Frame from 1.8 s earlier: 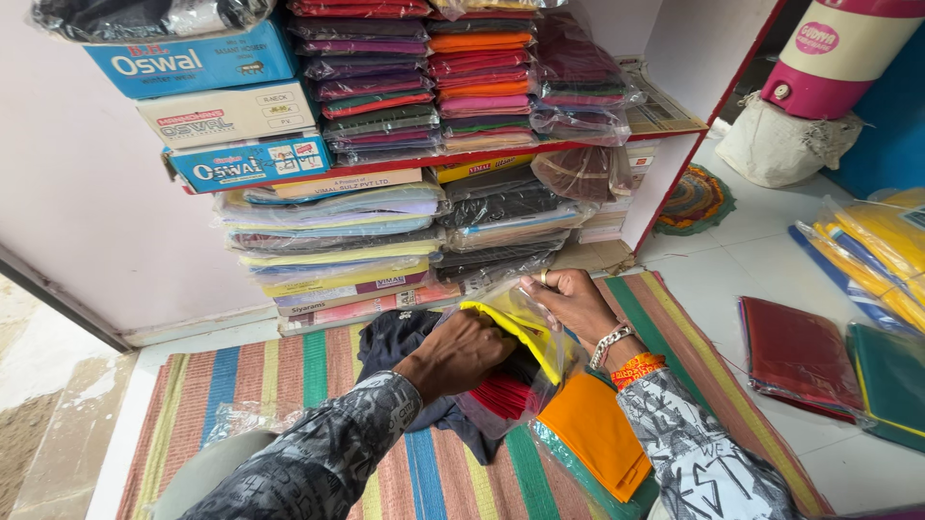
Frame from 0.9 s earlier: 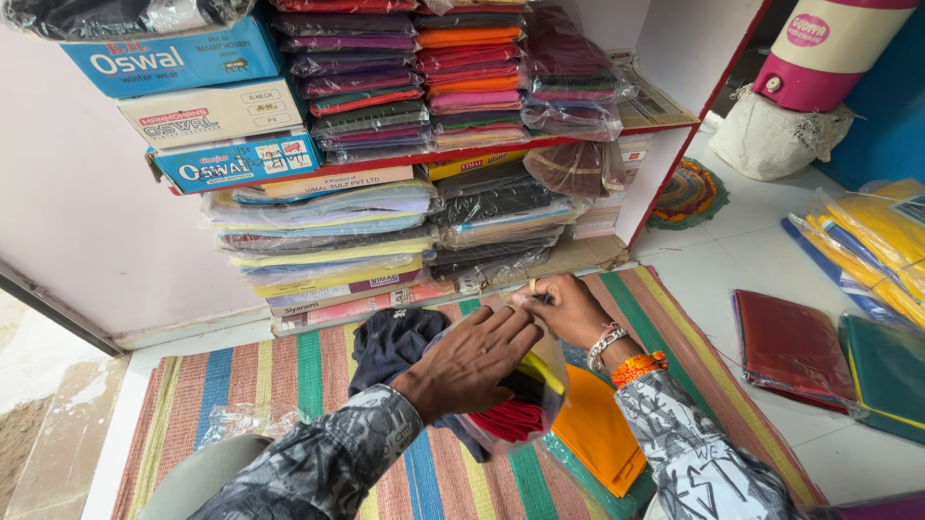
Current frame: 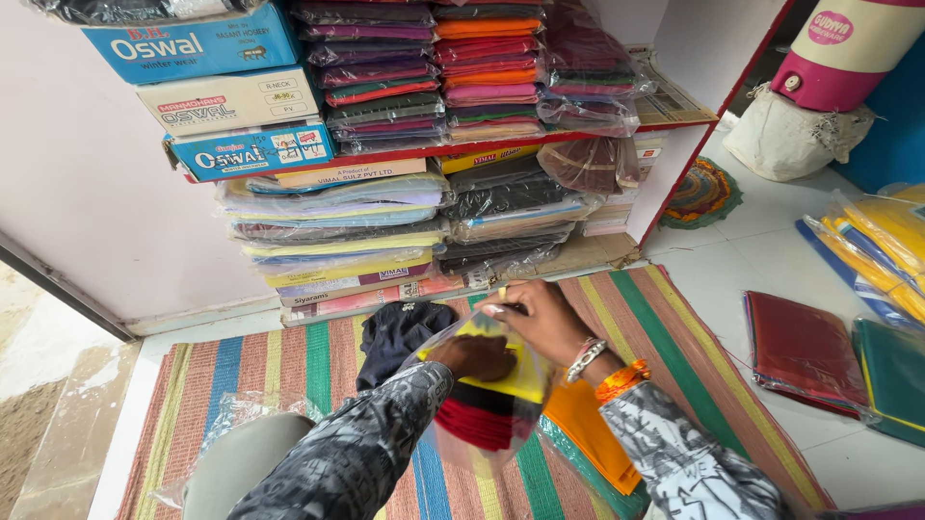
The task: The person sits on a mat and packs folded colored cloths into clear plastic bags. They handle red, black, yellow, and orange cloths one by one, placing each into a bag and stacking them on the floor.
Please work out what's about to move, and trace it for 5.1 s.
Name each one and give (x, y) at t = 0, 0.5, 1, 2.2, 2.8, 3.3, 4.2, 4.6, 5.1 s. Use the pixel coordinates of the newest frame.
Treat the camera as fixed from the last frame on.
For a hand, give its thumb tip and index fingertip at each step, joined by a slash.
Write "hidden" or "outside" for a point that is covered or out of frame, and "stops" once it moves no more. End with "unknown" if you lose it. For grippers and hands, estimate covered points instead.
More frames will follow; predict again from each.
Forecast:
clear plastic bag with red and black cloths: (480, 396) (473, 403) (495, 333) (451, 368) (463, 341) (455, 354) stops
folded yellow cloth: (499, 367) (495, 389) (518, 324) (464, 365) (464, 336) (455, 351) stops
folded orange cloth: (590, 430) (590, 430) (590, 430) (590, 430) (595, 392) (593, 405) (606, 386) (589, 321) (556, 263)
left hand: (515, 359)/(502, 351) (514, 369)/(495, 375) (460, 307)/(427, 281) (441, 377)/(454, 377) (478, 351)/(469, 336) (552, 407)/(549, 406) (568, 378)/(568, 366) (571, 340)/(573, 332) (532, 244)/(514, 240)
right hand: (486, 313)/(488, 310) (475, 319)/(469, 312) (530, 284)/(528, 284) (492, 346)/(483, 336) (571, 365)/(570, 322) (580, 379)/(579, 340) (566, 369)/(561, 324) (556, 357)/(556, 307) (554, 294)/(551, 273)

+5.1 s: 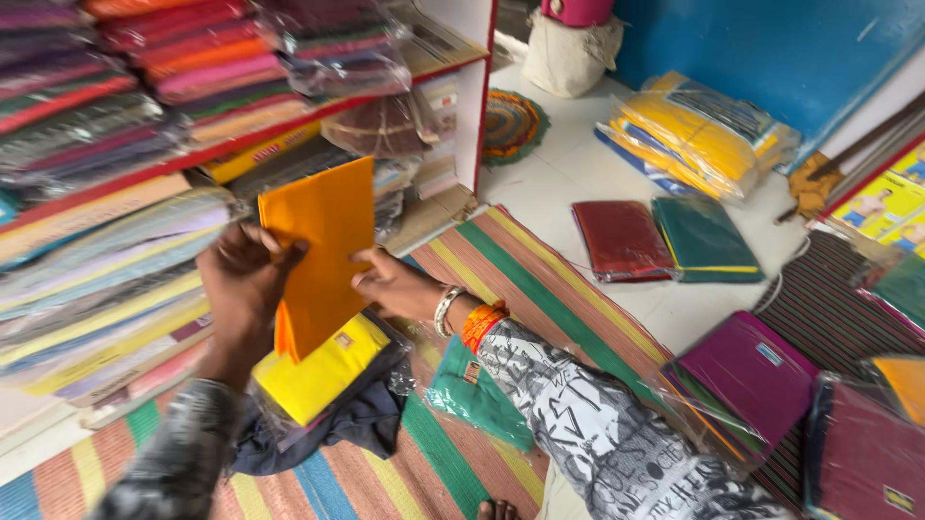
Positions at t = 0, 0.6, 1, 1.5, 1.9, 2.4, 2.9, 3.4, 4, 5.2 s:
folded orange cloth: (321, 253) (285, 285) (268, 326) (254, 357) (265, 344) (232, 333) (228, 324) (252, 375) (260, 362) (142, 430)
left hand: (300, 237)/(274, 240) (149, 322)/(176, 276) (203, 305)/(213, 278) (209, 340)/(187, 280) (233, 352)/(185, 269) (184, 329)/(141, 261) (200, 354)/(86, 245) (193, 402)/(192, 294) (279, 375)/(227, 301) (144, 445)/(156, 394)
right hand: (349, 283)/(351, 258) (336, 241)/(300, 237) (312, 286)/(281, 260) (295, 271)/(283, 255) (308, 260)/(284, 253) (290, 227)/(257, 226) (263, 315)/(246, 250) (297, 274)/(277, 268) (281, 256)/(251, 259) (288, 372)/(301, 353)

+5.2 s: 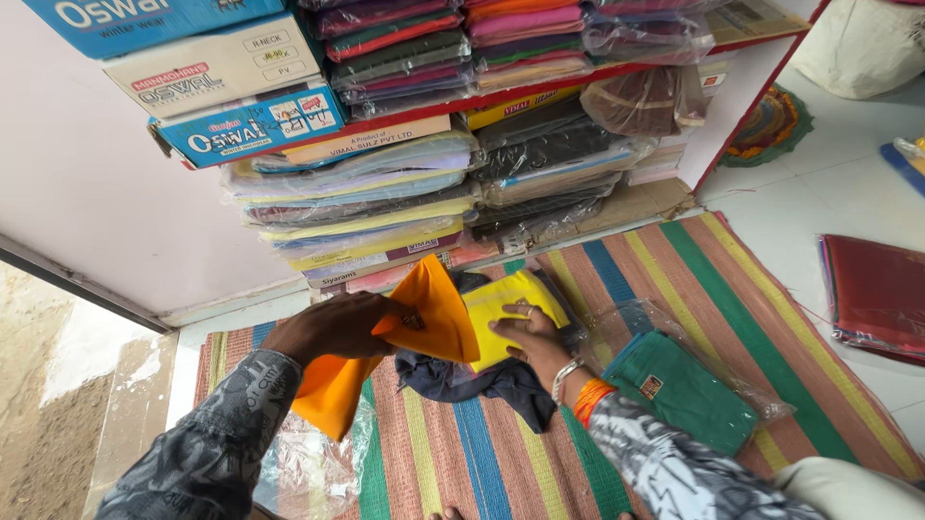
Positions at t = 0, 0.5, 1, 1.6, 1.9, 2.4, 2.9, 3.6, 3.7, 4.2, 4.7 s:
clear plastic bag with red and black cloths: (509, 321) (510, 311) (508, 307) (517, 307) (517, 310) (516, 312) (518, 307) (522, 311) (520, 312) (525, 316) (531, 315)
folded yellow cloth: (504, 318) (510, 310) (508, 305) (516, 305) (515, 308) (517, 309) (519, 305) (524, 309) (522, 310) (527, 313) (533, 313)
folded orange cloth: (387, 337) (386, 360) (409, 379) (426, 350) (433, 362) (448, 363) (445, 367) (448, 370) (440, 371) (448, 367) (451, 380)
left hand: (392, 351)/(405, 312) (380, 365)/(404, 344) (407, 380)/(437, 379) (435, 349)/(443, 342) (441, 364)/(445, 348) (451, 361)/(447, 341) (454, 375)/(454, 339) (458, 372)/(456, 340) (444, 383)/(452, 345) (460, 377)/(463, 331) (421, 352)/(435, 349)
right hand: (496, 329)/(505, 315) (453, 367)/(487, 343) (497, 349)/(505, 335) (489, 368)/(494, 333) (485, 374)/(500, 345) (503, 374)/(505, 358) (506, 373)/(508, 346) (488, 365)/(473, 369) (479, 367)/(463, 370) (496, 370)/(481, 367) (512, 365)/(495, 358)

